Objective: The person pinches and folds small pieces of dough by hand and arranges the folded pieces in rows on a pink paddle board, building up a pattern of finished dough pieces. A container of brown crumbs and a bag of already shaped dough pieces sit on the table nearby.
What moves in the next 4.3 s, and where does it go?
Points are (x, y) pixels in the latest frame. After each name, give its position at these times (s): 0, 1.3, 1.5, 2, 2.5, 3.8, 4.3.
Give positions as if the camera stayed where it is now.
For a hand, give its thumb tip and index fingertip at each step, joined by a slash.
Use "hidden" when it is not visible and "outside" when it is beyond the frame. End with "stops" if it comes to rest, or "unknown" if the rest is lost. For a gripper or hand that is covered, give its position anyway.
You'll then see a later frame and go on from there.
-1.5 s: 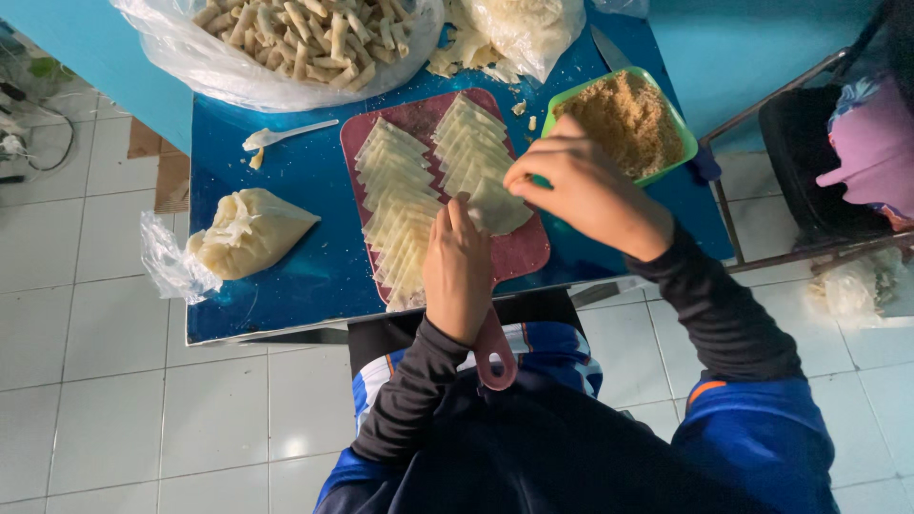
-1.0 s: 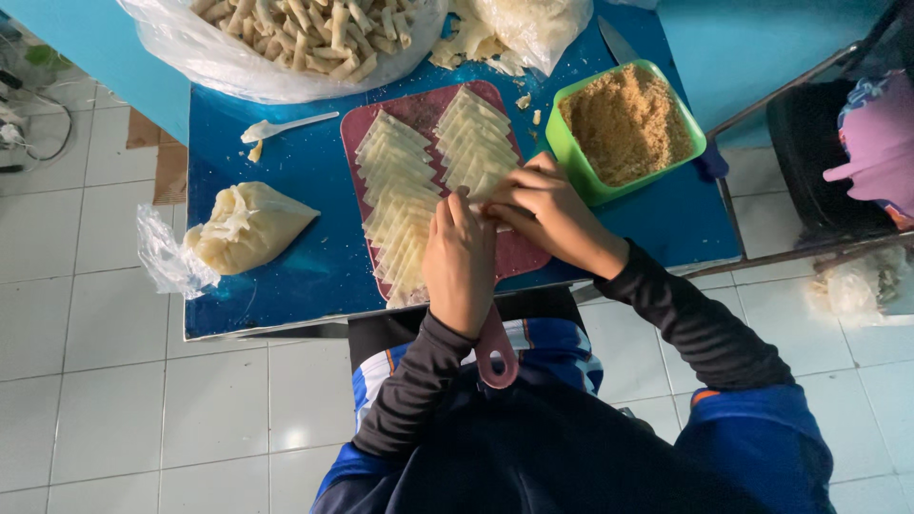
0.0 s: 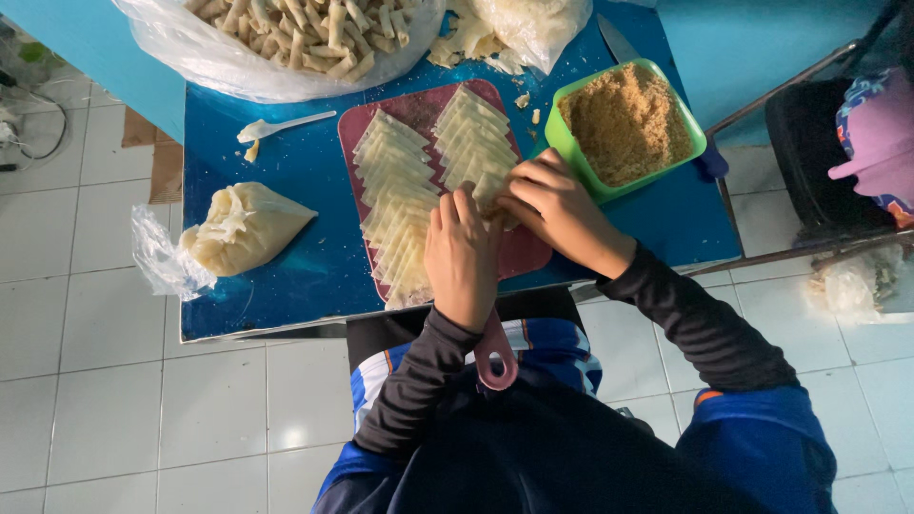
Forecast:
left hand: (499, 218)/(473, 184) (488, 215)/(484, 191) (488, 212)/(482, 194) (486, 235)/(483, 210) (494, 222)/(475, 208) (486, 238)/(483, 221) (483, 235)/(480, 213)
right hand: (503, 206)/(505, 196) (508, 213)/(505, 191) (510, 210)/(503, 198) (515, 216)/(507, 208) (499, 213)/(494, 198) (507, 232)/(506, 216) (509, 233)/(506, 216)

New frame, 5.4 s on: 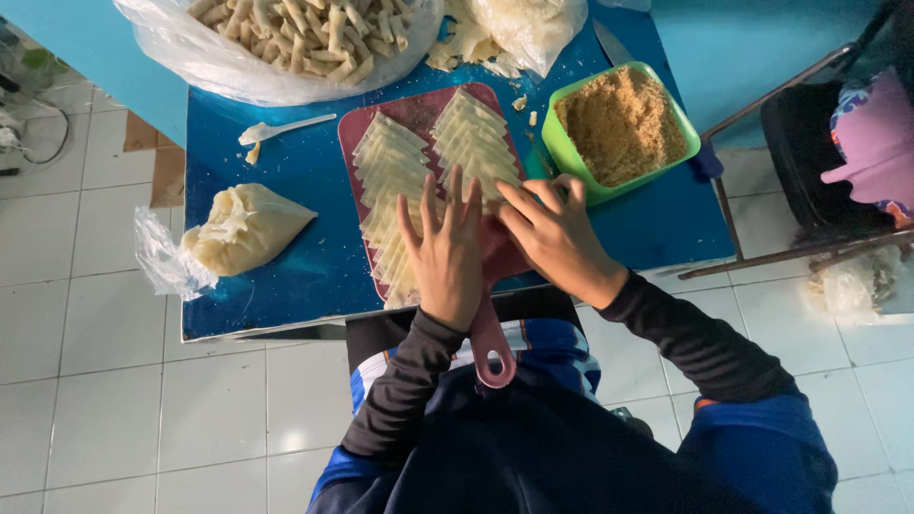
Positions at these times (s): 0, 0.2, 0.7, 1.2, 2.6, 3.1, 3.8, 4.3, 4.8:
thin triangular dough wrapper: hidden hidden (437, 269) (437, 269) (437, 269) (425, 283) (426, 282) stops
left hand: (475, 225)/(474, 176) (454, 243)/(445, 188) (405, 276)/(390, 208) (397, 278)/(387, 258) (419, 288)/(393, 267) (431, 301)/(406, 280) (413, 304)/(403, 286) (412, 294)/(409, 286) (420, 291)/(416, 276)
right hand: (518, 226)/(503, 208) (494, 216)/(489, 190) (465, 105)/(477, 86) (608, 162)/(605, 146) (541, 173)/(548, 169) (438, 280)/(425, 268) (454, 281)/(431, 269) (449, 274)/(439, 266) (441, 284)/(440, 265)

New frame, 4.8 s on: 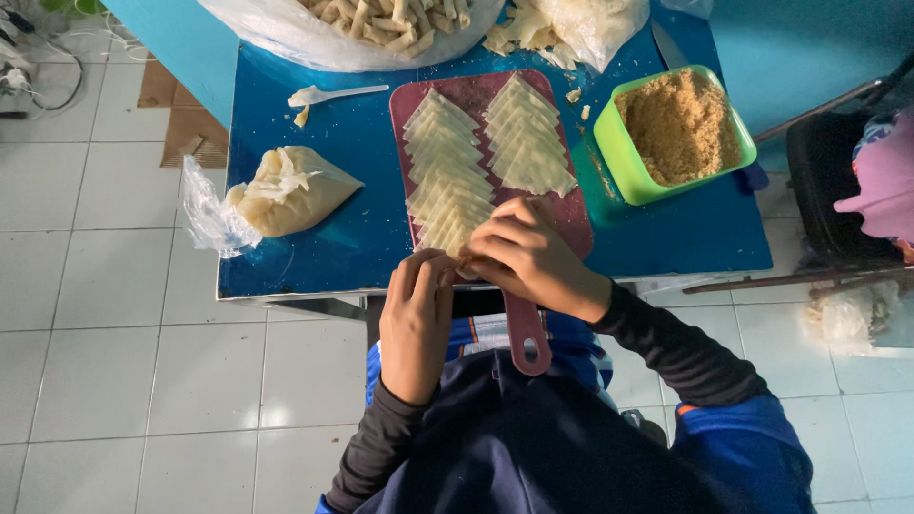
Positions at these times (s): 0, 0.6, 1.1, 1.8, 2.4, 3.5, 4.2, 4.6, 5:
left hand: (450, 275)/(448, 259) (458, 272)/(458, 254) (461, 289)/(473, 257) (467, 288)/(472, 264) (455, 269)/(454, 257) (454, 256)/(447, 237) stops
right hand: (469, 270)/(470, 252) (491, 248)/(495, 238) (503, 256)/(509, 246) (501, 278)/(491, 262) (480, 268)/(481, 252) (484, 254)/(482, 240) (487, 255)/(478, 239) (479, 253)/(477, 237) (478, 254)/(474, 236)

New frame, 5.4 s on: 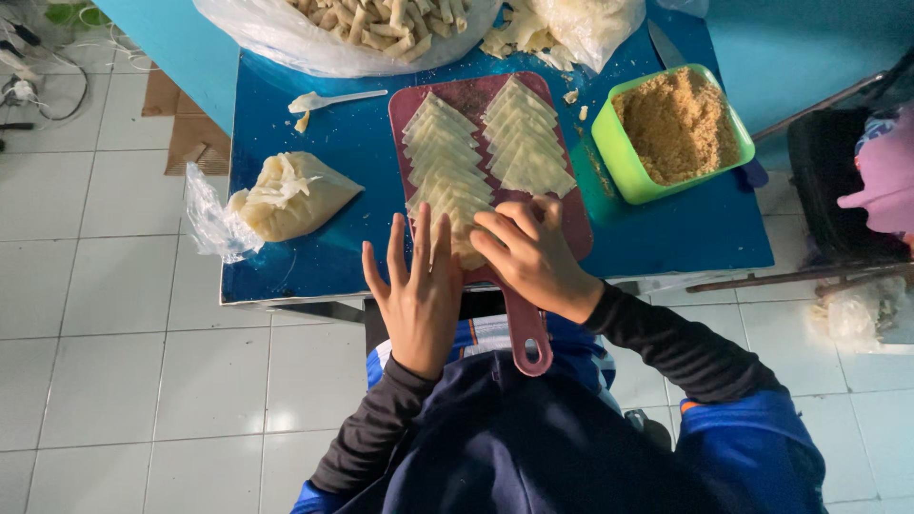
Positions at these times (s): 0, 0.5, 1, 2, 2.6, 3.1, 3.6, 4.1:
thin triangular dough wrapper: (467, 248) (479, 202) hidden hidden hidden hidden hidden hidden
left hand: (452, 261)/(442, 217) (443, 277)/(419, 228) (441, 276)/(421, 245) (465, 273)/(430, 256) (468, 266)/(428, 255) (462, 266)/(428, 256) (457, 267)/(429, 261) (459, 250)/(447, 249)
right hand: (489, 249)/(476, 234) (482, 197)/(486, 191) (640, 151)/(645, 136) (502, 216)/(503, 211) (470, 259)/(459, 246) (479, 249)/(468, 238) (478, 248)/(475, 240) (489, 243)/(484, 231)

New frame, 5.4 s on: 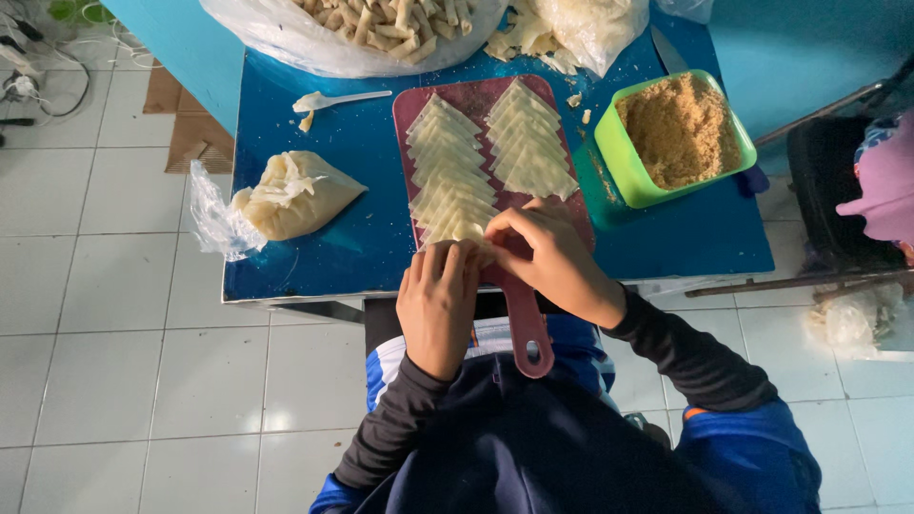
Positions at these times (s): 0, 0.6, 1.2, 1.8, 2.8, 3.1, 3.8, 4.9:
thin triangular dough wrapper: (481, 250) (472, 251) (474, 254) (468, 250) stops
left hand: (473, 261)/(468, 242) (470, 261)/(455, 250) (453, 275)/(461, 250) (457, 250)/(453, 241) (448, 250)/(440, 229) (457, 249)/(448, 233) (452, 258)/(455, 233) (447, 259)/(451, 230)
right hand: (490, 253)/(495, 236) (497, 270)/(481, 248) (490, 278)/(489, 254) (482, 247)/(481, 229) (483, 248)/(473, 235) (472, 244)/(464, 228) (469, 238)/(467, 226) (474, 247)/(472, 230)

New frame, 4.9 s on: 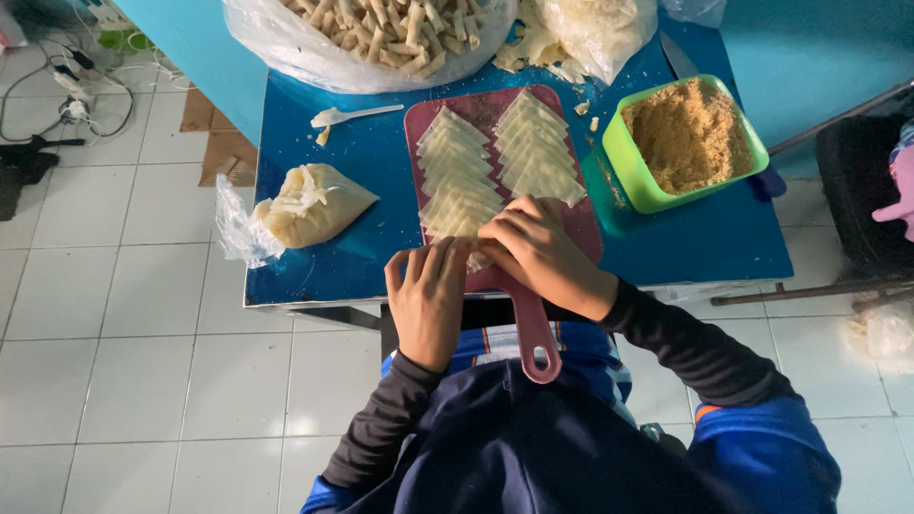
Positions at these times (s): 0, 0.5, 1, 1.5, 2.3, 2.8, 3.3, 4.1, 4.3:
thin triangular dough wrapper: (477, 256) (476, 247) (466, 230) hidden hidden hidden hidden hidden hidden
thin triangular dough wrapper: hidden hidden (479, 247) (479, 247) (479, 247) (479, 247) (460, 253) stops
left hand: (459, 265)/(462, 238) (464, 255)/(457, 214) (473, 280)/(466, 257) (472, 281)/(467, 253) (461, 269)/(457, 247) (451, 266)/(439, 254) (477, 258)/(436, 252) (476, 268)/(433, 257) (471, 265)/(433, 260)
right hand: (485, 254)/(483, 237) (490, 244)/(478, 228) (485, 230)/(474, 212) (538, 85)/(559, 8) (649, 163)/(649, 156) (612, 152)/(623, 151) (479, 253)/(476, 237) stops

